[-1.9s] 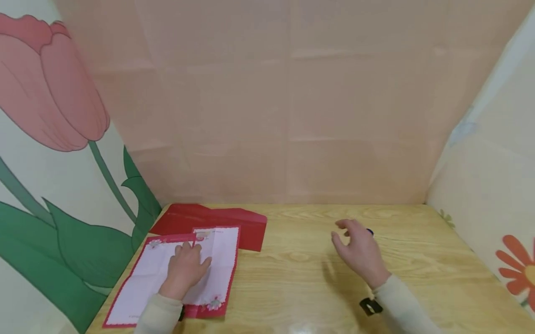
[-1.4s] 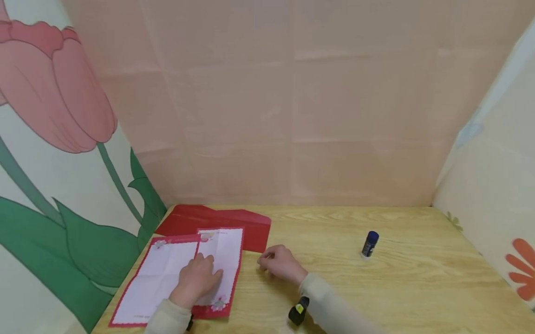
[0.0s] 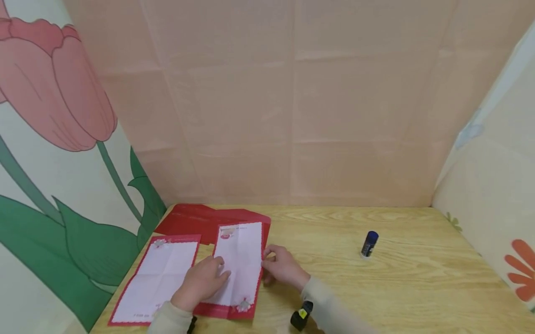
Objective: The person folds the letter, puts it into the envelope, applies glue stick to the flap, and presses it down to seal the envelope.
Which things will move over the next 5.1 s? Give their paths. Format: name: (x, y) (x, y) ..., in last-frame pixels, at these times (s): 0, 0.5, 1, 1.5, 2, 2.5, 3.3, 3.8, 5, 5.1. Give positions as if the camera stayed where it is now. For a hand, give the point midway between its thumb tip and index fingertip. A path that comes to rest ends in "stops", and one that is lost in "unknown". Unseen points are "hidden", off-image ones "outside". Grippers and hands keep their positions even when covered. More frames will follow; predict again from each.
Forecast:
white letter paper with red border: (236, 268) (267, 264) (290, 261) (294, 263) (297, 267) (299, 281) (293, 282) (292, 281) (293, 283) (294, 279)
left hand: (237, 272) (249, 259) (267, 256) (271, 259) (272, 260) (273, 257) (279, 266) (284, 272) (289, 265) (287, 261)
right hand: (271, 262) (305, 256) (328, 255) (333, 256) (335, 258) (332, 257) (327, 258) (322, 257) (311, 261) (313, 258)

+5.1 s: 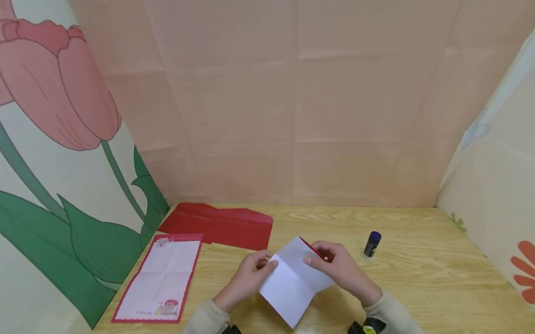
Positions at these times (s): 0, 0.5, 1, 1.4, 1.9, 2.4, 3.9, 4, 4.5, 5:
white letter paper with red border: (295, 278) (294, 282) (299, 298) (305, 291) (300, 284) (296, 281) (288, 276) (290, 275) (294, 271) (295, 262)
left hand: (289, 261) (291, 267) (304, 275) (296, 271) (289, 267) (288, 263) (280, 256) (280, 256) (278, 256) (280, 250)
right hand: (315, 257) (320, 262) (307, 273) (318, 268) (325, 263) (322, 262) (320, 261) (321, 260) (325, 255) (323, 252)

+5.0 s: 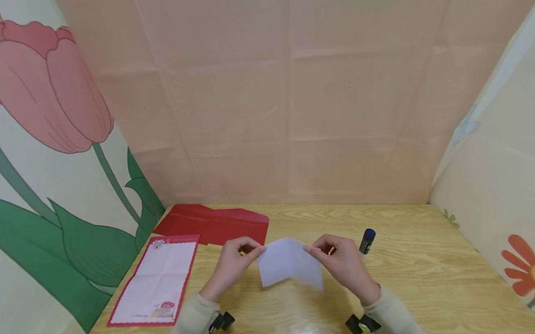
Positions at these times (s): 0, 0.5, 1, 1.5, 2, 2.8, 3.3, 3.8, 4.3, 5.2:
white letter paper with red border: (290, 261) (288, 274) (297, 278) (305, 281) (301, 275) (295, 275) (293, 269) (290, 276) (278, 262) (285, 267)
left hand: (275, 249) (288, 251) (292, 254) (291, 257) (300, 259) (293, 258) (283, 254) (279, 255) (269, 251) (276, 255)
right hand: (318, 250) (302, 258) (308, 254) (309, 251) (299, 267) (302, 264) (314, 261) (318, 267) (320, 244) (316, 261)

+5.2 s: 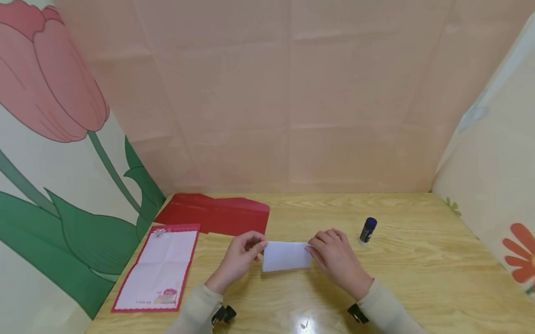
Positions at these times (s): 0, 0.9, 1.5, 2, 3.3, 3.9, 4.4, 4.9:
white letter paper with red border: (287, 256) (288, 260) (292, 259) (303, 266) (301, 270) (302, 270) (307, 243) (310, 226)
red envelope: (237, 216) (237, 216) (237, 216) (237, 216) (237, 219) (245, 215) (262, 243) (283, 257)
left hand: (277, 244) (284, 250) (282, 256) (260, 229) (225, 220) (225, 210) (244, 217) (256, 241)
right hand: (317, 250) (310, 256) (314, 255) (322, 260) (321, 264) (322, 262) (332, 244) (336, 234)

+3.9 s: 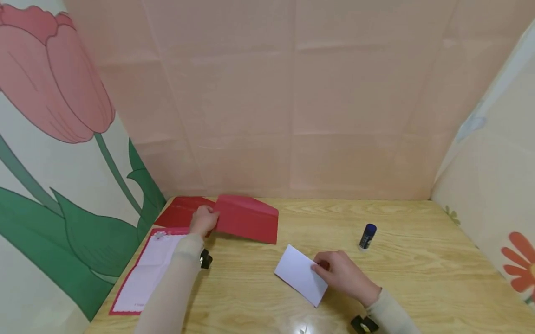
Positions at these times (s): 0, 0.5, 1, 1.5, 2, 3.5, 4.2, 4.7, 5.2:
white letter paper with red border: (302, 275) (307, 248) (310, 231) (310, 234) (310, 236) hidden hidden hidden hidden
red envelope: (246, 219) (262, 247) (283, 261) (288, 261) (289, 257) (298, 256) (301, 269) (300, 273) (301, 273)
left hand: (226, 213) (245, 221) (257, 245) (258, 251) (258, 255) (269, 264) (272, 269) stops
right hand: (322, 268) (332, 250) (336, 239) (338, 240) (340, 239) (319, 255) (319, 260) (317, 265) (319, 266)

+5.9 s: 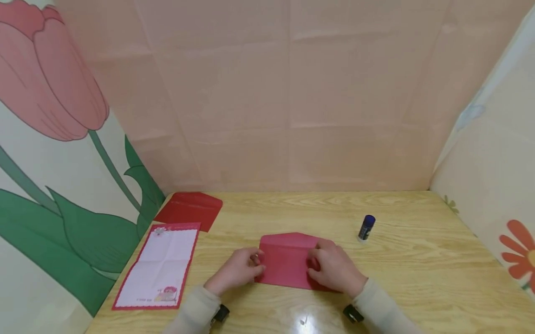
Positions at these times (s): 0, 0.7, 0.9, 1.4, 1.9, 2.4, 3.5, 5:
blue glue stick: (366, 228) (366, 228) (366, 228) (366, 228) (366, 228) (353, 231) (298, 272) (295, 269)
left hand: (275, 263) (283, 273) (283, 272) (285, 275) (285, 269) (288, 267) (305, 255) (298, 247)
right hand: (318, 266) (318, 265) (318, 264) (331, 240) (374, 226) (359, 236) (301, 272) (301, 271)

